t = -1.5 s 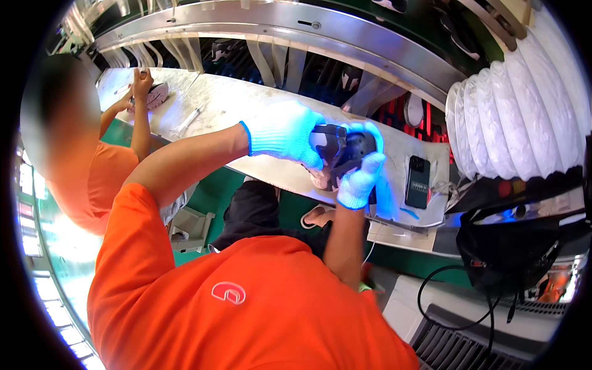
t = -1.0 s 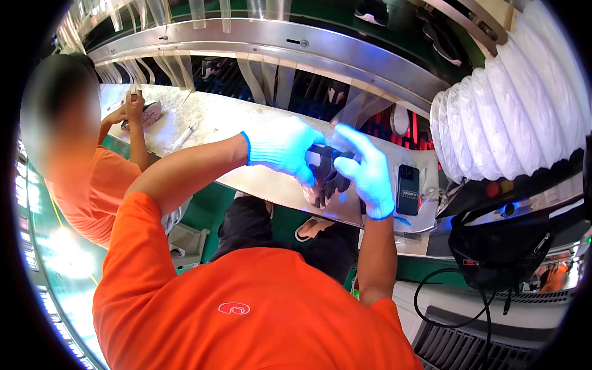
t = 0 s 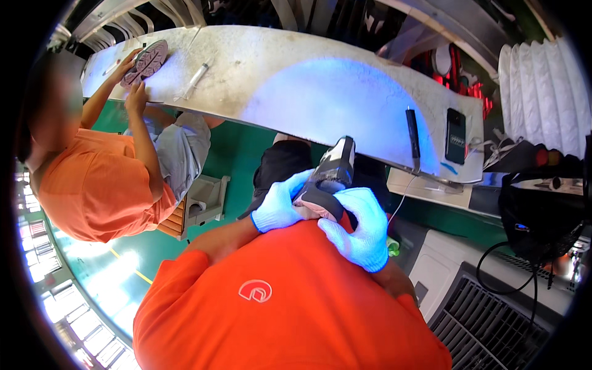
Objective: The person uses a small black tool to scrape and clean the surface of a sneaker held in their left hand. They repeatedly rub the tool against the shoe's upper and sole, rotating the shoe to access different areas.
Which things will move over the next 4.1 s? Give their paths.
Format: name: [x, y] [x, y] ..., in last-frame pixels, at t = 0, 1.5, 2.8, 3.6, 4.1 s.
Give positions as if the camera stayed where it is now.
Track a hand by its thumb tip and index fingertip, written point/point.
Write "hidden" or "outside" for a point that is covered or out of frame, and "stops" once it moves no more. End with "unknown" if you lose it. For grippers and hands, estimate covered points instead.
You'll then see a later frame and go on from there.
grey and black sneaker with pink tread: [328, 180] [328, 178] [329, 180] [366, 162] [355, 161]
left hand: [317, 214]/[316, 172] [315, 209]/[313, 187] [322, 206]/[328, 154] [356, 209]/[366, 139] [353, 208]/[346, 154]
right hand: [322, 221]/[335, 199] [319, 213]/[335, 194] [328, 210]/[360, 165] [350, 215]/[388, 139] [344, 206]/[366, 154]

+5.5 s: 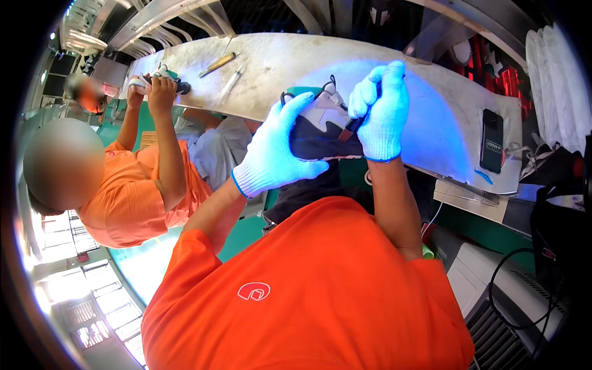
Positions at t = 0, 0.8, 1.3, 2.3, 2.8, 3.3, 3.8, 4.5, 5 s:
grey and black sneaker with pink tread: [324, 125] [315, 132] [314, 131] [317, 126] [317, 125] [341, 122] [364, 111] [380, 109] [377, 107]
black-handled scraper tool: [363, 113] [346, 115] [347, 111] [351, 111] [343, 96] [425, 150] [428, 113] [429, 106] [409, 105]
left hand: [318, 163]/[309, 93] [324, 174]/[317, 113] [321, 171]/[309, 113] [313, 166]/[302, 108] [305, 138]/[304, 107] [338, 139]/[347, 98] [326, 132]/[329, 91] [373, 138]/[397, 81] [376, 141]/[395, 88]
right hand: [396, 63]/[373, 81] [402, 53]/[378, 70] [377, 58]/[364, 78] [380, 61]/[369, 80] [323, 66]/[329, 76] [424, 123]/[424, 124] [403, 94]/[405, 95] [423, 64]/[421, 73] [457, 80]/[430, 86]

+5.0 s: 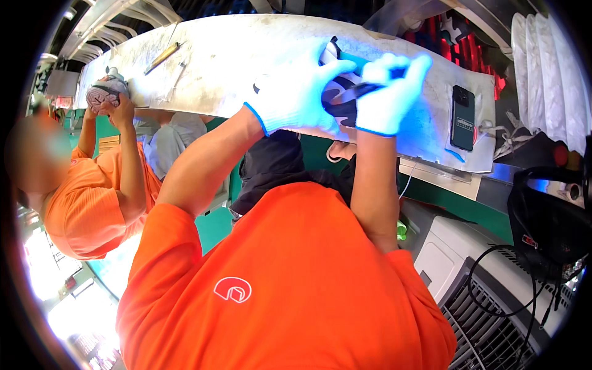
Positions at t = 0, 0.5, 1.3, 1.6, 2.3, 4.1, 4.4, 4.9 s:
grey and black sneaker with pink tread: [335, 88] [339, 88] [335, 92] [335, 91] [334, 94] [321, 94] [332, 94] [335, 89]
black-handled scraper tool: [372, 85] [380, 93] [396, 135] [377, 122] [373, 120] [359, 113] [362, 112] [382, 103]
left hand: [336, 125]/[355, 66] [334, 127]/[354, 69] [327, 134]/[351, 71] [326, 133]/[348, 75] [322, 135]/[347, 81] [280, 130]/[279, 70] [317, 126]/[310, 72] [331, 116]/[313, 74]
right hand: [427, 57]/[395, 63] [432, 51]/[405, 59] [409, 91]/[393, 100] [398, 87]/[387, 100] [384, 82]/[378, 91] [338, 118]/[363, 93] [336, 122]/[360, 95] [351, 109]/[358, 100]

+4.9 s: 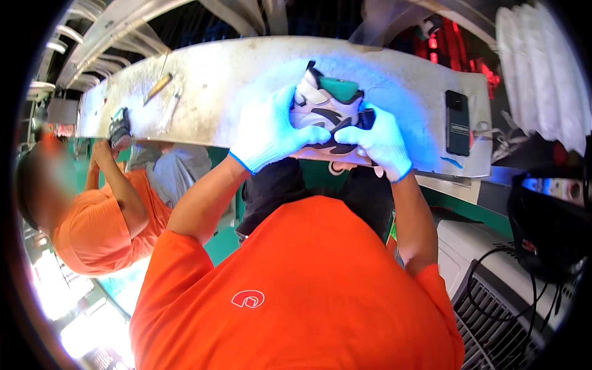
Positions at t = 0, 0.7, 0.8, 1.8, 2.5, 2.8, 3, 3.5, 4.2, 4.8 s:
grey and black sneaker with pink tread: [326, 109] [326, 92] [326, 92] [333, 113] hidden hidden hidden hidden hidden hidden
black-handled scraper tool: [369, 125] [367, 143] [367, 140] [404, 145] stops
soleless sneaker upper on green last: hidden hidden hidden hidden [378, 15] [378, 15] [378, 15] [337, 6] [291, 100] [277, 111]
left hand: [323, 138]/[302, 97] [314, 119]/[312, 68] [314, 119]/[312, 68] [305, 142]/[292, 94] [295, 118]/[283, 99] [293, 121]/[280, 102] [289, 124]/[276, 106] [279, 119]/[260, 96] [309, 127]/[279, 85] [290, 140]/[263, 105]
right hand: [343, 129]/[350, 118] [360, 133]/[360, 138] [359, 132]/[360, 138] [346, 130]/[349, 104] unknown

